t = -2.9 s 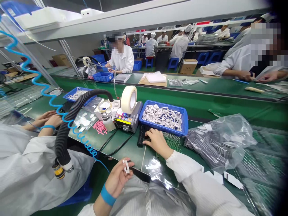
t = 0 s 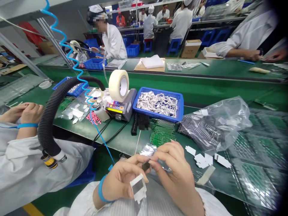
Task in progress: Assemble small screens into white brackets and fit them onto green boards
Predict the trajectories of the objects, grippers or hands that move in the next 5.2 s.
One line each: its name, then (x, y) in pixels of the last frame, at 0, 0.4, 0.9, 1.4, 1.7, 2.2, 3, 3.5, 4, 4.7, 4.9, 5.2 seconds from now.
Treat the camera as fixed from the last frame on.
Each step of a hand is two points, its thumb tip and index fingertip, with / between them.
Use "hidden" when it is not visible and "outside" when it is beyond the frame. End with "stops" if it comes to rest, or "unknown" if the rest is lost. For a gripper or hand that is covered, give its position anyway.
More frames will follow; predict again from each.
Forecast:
white plastic bracket: (139, 187) (139, 186) (139, 182) (126, 155) (126, 160) (128, 166) (137, 182) (138, 181) (131, 170) (124, 165) (125, 164) (125, 154)
small dark screen: (146, 166) (146, 165) (145, 163) (133, 147) (136, 150) (142, 158) (143, 160) (142, 159) (139, 154) (133, 153) (136, 152) (147, 140)
left hand: (135, 191)/(148, 181) (138, 192)/(150, 182) (136, 190)/(148, 178) (124, 154)/(133, 150) (124, 154)/(133, 155) (123, 162)/(137, 162) (134, 192)/(148, 180) (136, 191)/(149, 178) (126, 169)/(139, 168) (119, 161)/(132, 159) (120, 162)/(133, 157) (120, 155)/(129, 145)
right hand: (154, 157)/(153, 162) (153, 156)/(152, 163) (151, 155)/(151, 161) (151, 153)/(152, 160) (146, 154)/(149, 151) (138, 166)/(138, 153) (149, 154)/(149, 158) (148, 152)/(148, 158) (147, 156)/(147, 161) (131, 163)/(129, 149) (134, 156)/(134, 149) (148, 147)/(150, 140)

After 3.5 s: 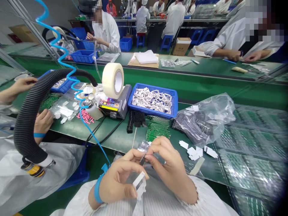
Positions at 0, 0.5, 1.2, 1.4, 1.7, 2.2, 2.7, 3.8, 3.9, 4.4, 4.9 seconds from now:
white plastic bracket: (140, 184) (131, 172) (123, 168) (124, 167) (124, 156) (133, 145) (133, 143) (137, 171) (136, 168) (137, 162) (124, 161)
small dark screen: (143, 160) (138, 154) (133, 154) (135, 153) (146, 138) (134, 145) (133, 143) (136, 169) (136, 167) (137, 162) (124, 160)
white backing sheet: hidden hidden hidden hidden hidden hidden hidden (144, 153) (143, 151) (140, 148) (135, 150)
left hand: (139, 197)/(151, 180) (126, 172)/(139, 169) (118, 165)/(131, 160) (119, 165)/(132, 158) (118, 157)/(127, 145) (135, 150)/(128, 143) (134, 146)/(130, 141) (132, 169)/(143, 164) (131, 169)/(143, 163) (135, 163)/(143, 155) (119, 159)/(132, 156)
right hand: (148, 152)/(148, 158) (146, 156)/(146, 161) (130, 165)/(128, 149) (132, 156)/(133, 148) (146, 145)/(148, 138) (135, 149)/(141, 144) (138, 148)/(144, 137) (146, 144)/(141, 152) (146, 144)/(140, 150) (142, 147)/(139, 147) (142, 152)/(140, 150)

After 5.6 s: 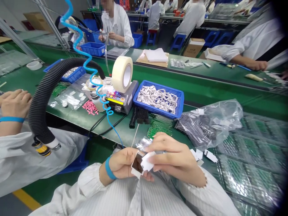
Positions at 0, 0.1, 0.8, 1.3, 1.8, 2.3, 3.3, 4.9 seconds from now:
white plastic bracket: (137, 164) (139, 165) (134, 156) (127, 152) (115, 148) (80, 150) (100, 148) (107, 145)
white backing sheet: (148, 161) (143, 163) (134, 156) (127, 152) (115, 148) (80, 150) (100, 149) hidden
left hand: (134, 157)/(147, 166) (135, 156)/(147, 166) (131, 150)/(143, 152) (126, 146)/(135, 147) (111, 143)/(123, 143) (77, 145)/(88, 141) (96, 145)/(106, 139) (105, 149)/(108, 143)
right hand: (156, 168)/(148, 162) (150, 168)/(145, 164) (156, 132)/(150, 132) (225, 129)/(220, 129) (146, 125)/(143, 124) (88, 117)/(91, 113) (103, 138)/(107, 142) (110, 149)/(110, 142)

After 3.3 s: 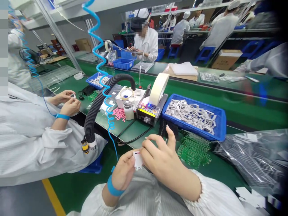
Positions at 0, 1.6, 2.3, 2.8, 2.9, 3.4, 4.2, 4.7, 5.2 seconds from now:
white plastic bracket: (138, 160) (137, 157) (95, 152) (124, 152) (120, 144) (150, 151) (163, 154) (152, 149) (173, 177)
small dark screen: hidden hidden (95, 152) (124, 152) (120, 144) (150, 150) (163, 154) (153, 149) hidden
white backing sheet: (138, 161) hidden hidden hidden hidden hidden hidden hidden (173, 177)
left hand: (135, 156)/(142, 152) (136, 161)/(138, 154) (95, 154)/(96, 147) (123, 151)/(126, 150) (120, 143)/(123, 141) (147, 150)/(149, 142) (161, 155)/(159, 144) (150, 148)/(152, 143) (167, 172)/(173, 167)
right hand: (144, 150)/(144, 155) (143, 162)/(141, 154) (146, 122)/(147, 126) unknown

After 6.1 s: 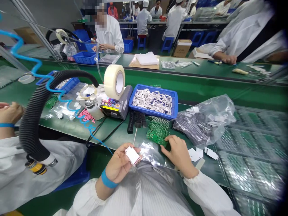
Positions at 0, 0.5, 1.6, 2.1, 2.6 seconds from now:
green circuit board: (159, 141) (129, 151) (183, 94) (181, 86) hidden
left hand: (129, 156)/(133, 146) (134, 161)/(135, 148) unknown
right hand: (162, 144)/(165, 141) (139, 162)/(135, 155) (181, 93)/(183, 92) (171, 99)/(171, 99) (173, 95)/(173, 99)

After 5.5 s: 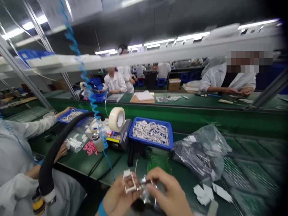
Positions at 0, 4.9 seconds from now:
white plastic bracket: (129, 182) (123, 192)
small dark screen: (145, 182) (130, 180)
left hand: (124, 181)/(134, 177) (116, 184)/(126, 182)
right hand: (144, 185)/(143, 186) (141, 192)/(142, 195)

